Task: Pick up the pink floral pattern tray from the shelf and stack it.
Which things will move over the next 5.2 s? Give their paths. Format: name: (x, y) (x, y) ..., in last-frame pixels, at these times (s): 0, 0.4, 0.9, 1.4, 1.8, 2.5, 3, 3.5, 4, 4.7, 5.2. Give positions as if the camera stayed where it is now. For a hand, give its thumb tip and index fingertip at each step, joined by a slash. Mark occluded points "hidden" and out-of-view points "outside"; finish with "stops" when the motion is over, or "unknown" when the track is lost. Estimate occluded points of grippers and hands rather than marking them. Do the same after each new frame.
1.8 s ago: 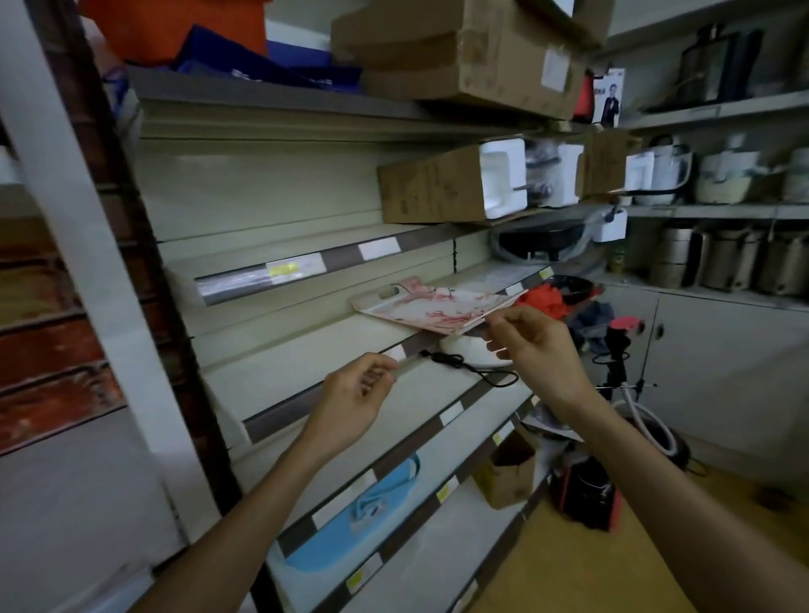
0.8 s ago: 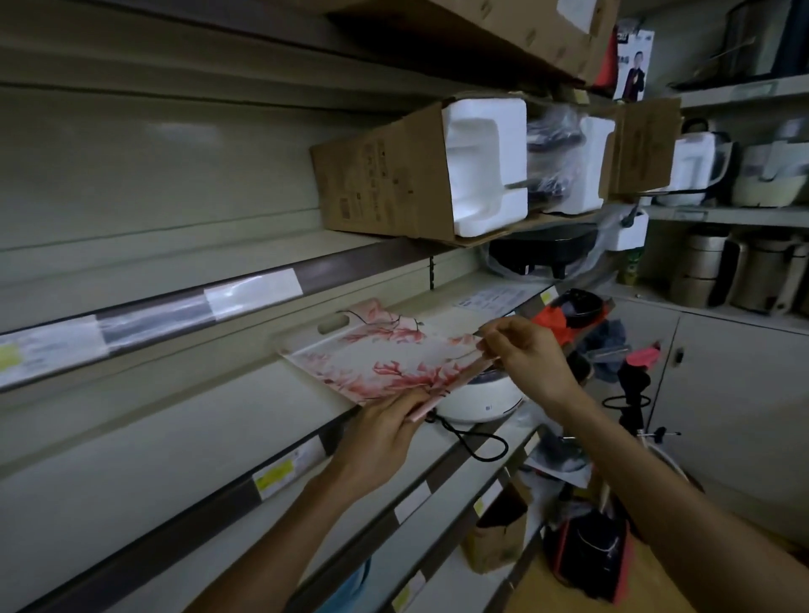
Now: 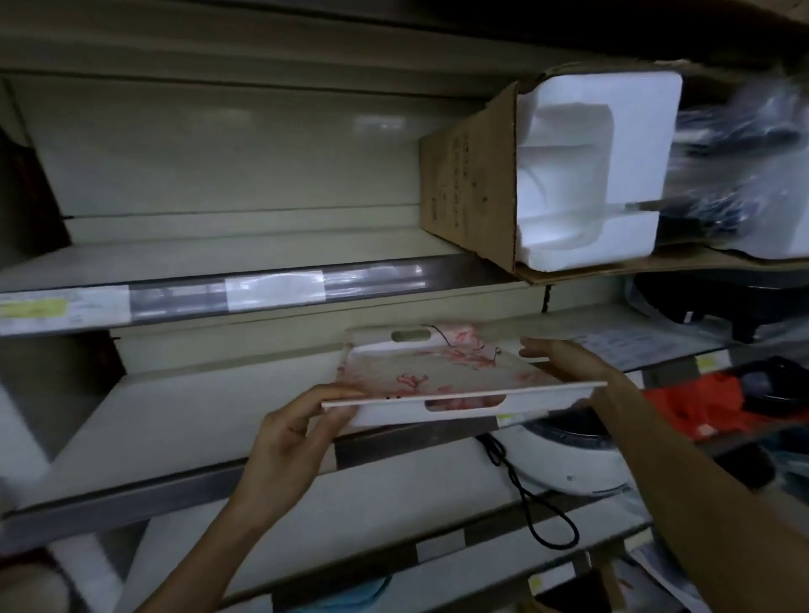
white tray with pink magnolia pattern: (449, 375) (431, 387) (384, 427) (230, 548) outside outside outside outside outside outside outside
left hand: (349, 407)/(371, 393) (349, 436)/(359, 417) (223, 459)/(233, 429) (15, 603)/(62, 581) outside unknown
right hand: (518, 340)/(516, 355) (480, 350)/(483, 364) (452, 369)/(446, 370) (315, 441)/(308, 435) (50, 580)/(49, 555) outside outside outside outside outside outside

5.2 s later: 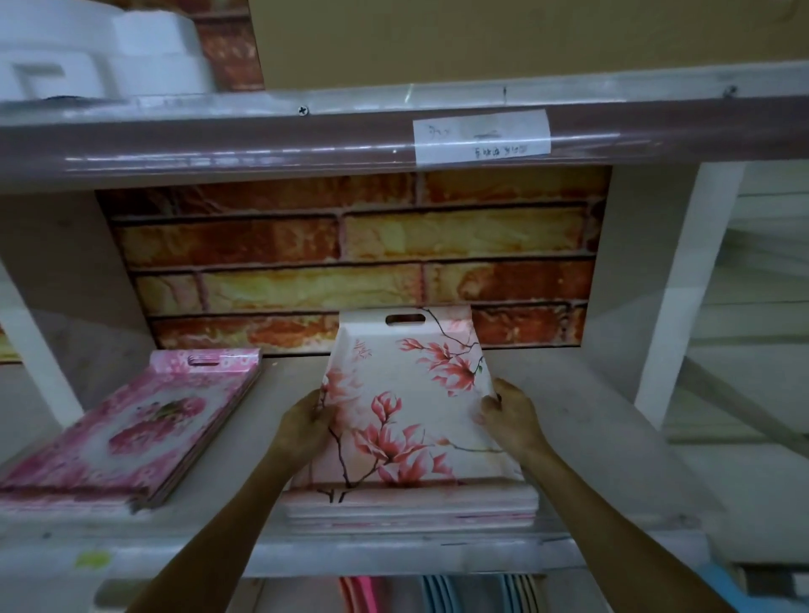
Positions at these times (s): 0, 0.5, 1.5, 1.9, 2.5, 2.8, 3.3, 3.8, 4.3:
stack of pink peony trays: (149, 427) (149, 427) (149, 427) (149, 427) (141, 421) (157, 402) (158, 408) (184, 394) (256, 393)
left hand: (329, 405)/(336, 394) (335, 405)/(337, 392) (226, 419)/(245, 412) (111, 472)/(146, 453) (92, 502)/(113, 478) (86, 444)/(108, 422) (86, 472)/(113, 439) (46, 375)/(74, 357) (161, 370)/(172, 357)
right hand: (492, 401)/(480, 398) (488, 421)/(475, 395) (385, 355)/(371, 351) (241, 376)/(231, 370) (216, 416)/(209, 416) (206, 388)/(192, 414) (173, 397)/(168, 402) (191, 363)/(185, 364) (257, 358)/(258, 361)

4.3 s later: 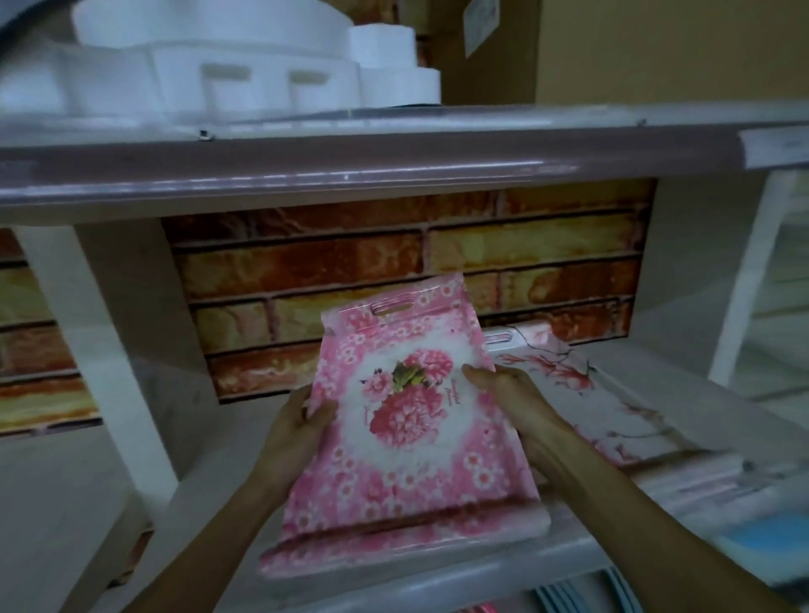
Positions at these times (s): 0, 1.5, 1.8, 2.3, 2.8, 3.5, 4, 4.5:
white tray with pink magnolia pattern: (588, 407) (588, 407) (588, 407) (588, 407) (588, 407) (588, 407) (596, 442) (655, 504)
stack of white floral trays: (670, 487) (670, 487) (670, 487) (670, 487) (670, 487) (670, 487) (640, 444) (717, 503)
stack of pink peony trays: (407, 415) (544, 398) (546, 404) (548, 407) (559, 406) (554, 400) (552, 375) (570, 399)
left hand: (335, 400)/(341, 385) (500, 382)/(501, 408) (504, 388)/(496, 412) (495, 390)/(497, 419) (505, 395)/(503, 380) (462, 386)/(456, 386) unknown
right hand: (463, 371)/(454, 375) (598, 359)/(605, 378) (599, 369)/(610, 391) (598, 372)/(615, 388) (634, 370)/(619, 363) (641, 356)/(606, 376) (621, 336)/(590, 358) (626, 370)/(614, 376)

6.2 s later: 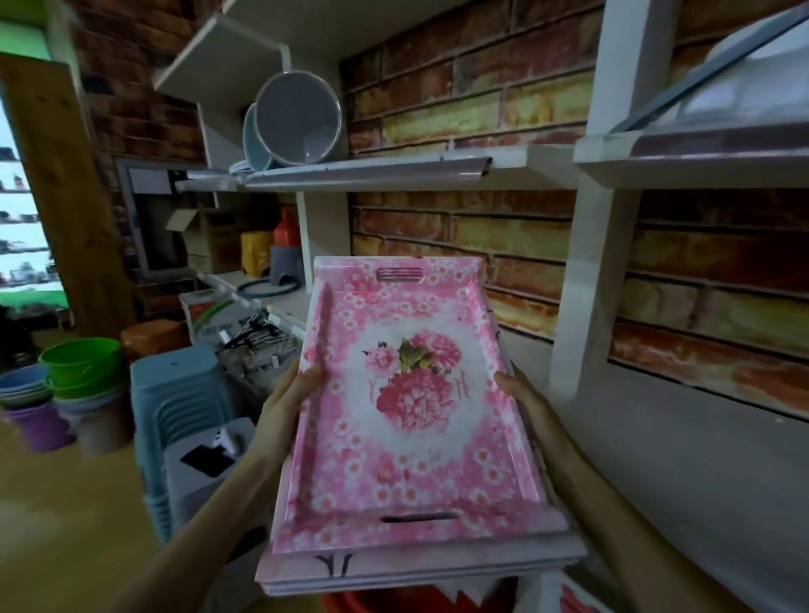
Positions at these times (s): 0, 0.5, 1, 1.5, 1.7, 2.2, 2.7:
white tray with pink magnolia pattern: (423, 560) (402, 429) (404, 379) (423, 382) (436, 389) stops
stack of white floral trays: (423, 578) (400, 440) (398, 387) (429, 392) (457, 407) (420, 389) (424, 392)
stack of pink peony trays: (411, 398) (401, 331) (425, 314) (448, 324) (453, 330) stops
left hand: (320, 370)/(328, 359) (332, 296)/(344, 316) (382, 283)/(393, 290) (414, 294)/(420, 295) (420, 302)/(426, 302) (425, 305)/(431, 306) (425, 307)/(432, 312)
right hand: (491, 376)/(481, 358) (447, 309)/(454, 299) (460, 300)/(474, 307) (486, 323)/(492, 324) (484, 327)/(494, 329) (487, 331)/(495, 333) (489, 329)/(495, 339)

